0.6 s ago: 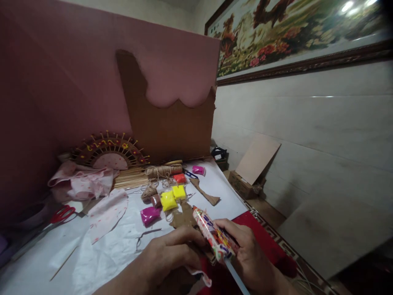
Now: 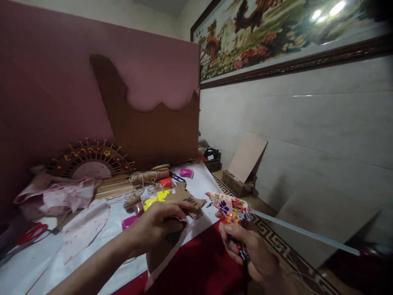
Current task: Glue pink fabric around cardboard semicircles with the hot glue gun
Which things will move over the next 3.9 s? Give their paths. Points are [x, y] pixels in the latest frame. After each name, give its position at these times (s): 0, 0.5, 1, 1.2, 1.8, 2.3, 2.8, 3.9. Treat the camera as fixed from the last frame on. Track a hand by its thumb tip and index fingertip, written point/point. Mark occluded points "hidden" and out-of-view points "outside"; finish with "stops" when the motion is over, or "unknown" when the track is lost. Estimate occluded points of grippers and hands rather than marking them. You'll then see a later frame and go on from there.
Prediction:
floral hot glue gun: [230, 208] [228, 207] [193, 209] [169, 211] [164, 212] [166, 212] [164, 212] [165, 216]
cardboard semicircle edged with pink fabric: [165, 250] [156, 254] [115, 266] [97, 254] stops
torn corrugated cardboard scrap: [186, 202] [192, 218] stops
left hand: [185, 222]/[191, 227] [167, 217]/[168, 219] [128, 218]/[127, 210] [132, 211]/[140, 201] [160, 210]/[162, 202] [161, 212]/[162, 215] [147, 208]/[151, 216] [157, 211]/[153, 214]
right hand: [225, 224]/[220, 223] [223, 220]/[220, 226] [189, 223]/[186, 221] [166, 228]/[165, 230] [156, 232]/[156, 235] [158, 235]/[164, 245] [156, 230]/[159, 238] [159, 235]/[164, 251]

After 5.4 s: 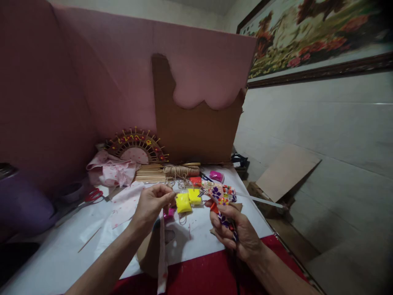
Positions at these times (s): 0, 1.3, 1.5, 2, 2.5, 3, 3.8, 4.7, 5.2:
floral hot glue gun: [220, 195] [220, 185] [220, 186] [219, 187] [217, 188] [213, 190] stops
left hand: [178, 191]/[172, 198] [182, 194]/[173, 206] [207, 240]/[195, 243] [232, 267]/[224, 280] unknown
right hand: [218, 204]/[217, 219] [219, 194]/[213, 194] [218, 195]/[217, 203] [217, 196]/[213, 198] [215, 198]/[209, 197] [213, 201]/[206, 200] [210, 200]/[209, 216] stops

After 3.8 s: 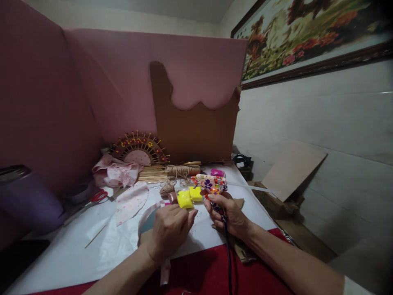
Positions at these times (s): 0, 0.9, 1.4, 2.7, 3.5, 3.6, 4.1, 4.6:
floral hot glue gun: [211, 184] [210, 185] [210, 186] [219, 181] [211, 189] [209, 192] stops
left hand: [192, 212]/[186, 227] [192, 209]/[186, 226] [191, 209]/[186, 224] [182, 197]/[183, 200] [191, 197]/[189, 198] [193, 199]/[192, 204] [191, 198]/[191, 213] [192, 199]/[196, 206]
right hand: [209, 194]/[209, 209] [208, 194]/[208, 209] [208, 196]/[207, 211] [216, 190]/[210, 195] [209, 199]/[208, 218] [208, 201]/[207, 222] [206, 208]/[206, 227] [206, 206]/[200, 216]

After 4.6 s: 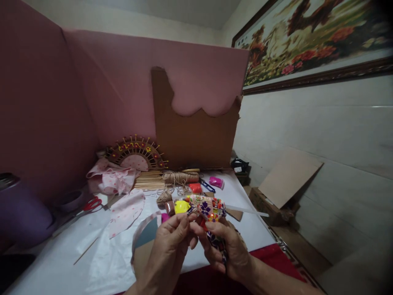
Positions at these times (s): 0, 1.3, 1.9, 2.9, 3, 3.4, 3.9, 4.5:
left hand: [192, 216]/[195, 223] [187, 219]/[193, 225] [192, 220]/[197, 226] [194, 217]/[194, 226] [192, 216]/[194, 226] [193, 216]/[196, 225] [194, 217]/[194, 222] [188, 217]/[187, 226]
right hand: [206, 222]/[199, 233] [209, 224]/[207, 244] [210, 223]/[206, 243] [208, 221]/[204, 240] [208, 221]/[203, 238] [207, 221]/[205, 240] [207, 219]/[206, 243] [206, 222]/[204, 246]

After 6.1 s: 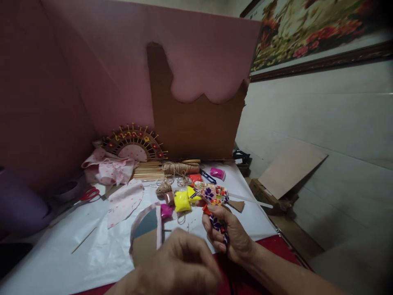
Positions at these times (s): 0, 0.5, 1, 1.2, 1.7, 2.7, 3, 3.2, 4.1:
floral hot glue gun: [211, 194] [211, 193] [209, 197] [210, 199] [208, 210] [207, 210] [207, 207] [207, 207] [203, 213]
right hand: [210, 205]/[201, 206] [212, 203]/[202, 205] [207, 209]/[206, 233] [206, 212]/[205, 236] [201, 223]/[204, 243] [200, 222]/[203, 245] [201, 220]/[201, 244] [201, 219]/[201, 244] [197, 228]/[202, 257]

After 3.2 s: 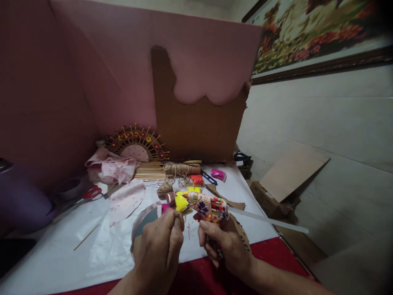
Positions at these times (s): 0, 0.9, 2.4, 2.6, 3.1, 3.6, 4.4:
floral hot glue gun: [208, 206] [204, 213] [210, 199] [209, 201] [198, 225] [190, 237] [189, 243]
left hand: [176, 220]/[180, 238] [181, 225]/[190, 216] [222, 292]/outside [193, 248]/[197, 256] [174, 216]/[181, 241] [189, 223]/[185, 227] [171, 207]/[173, 220]
right hand: [202, 219]/[202, 243] [198, 227]/[203, 256] [210, 211]/[210, 237] [208, 216]/[208, 244] [205, 230]/[200, 211] [204, 233]/[196, 218] [208, 238]/[197, 226]

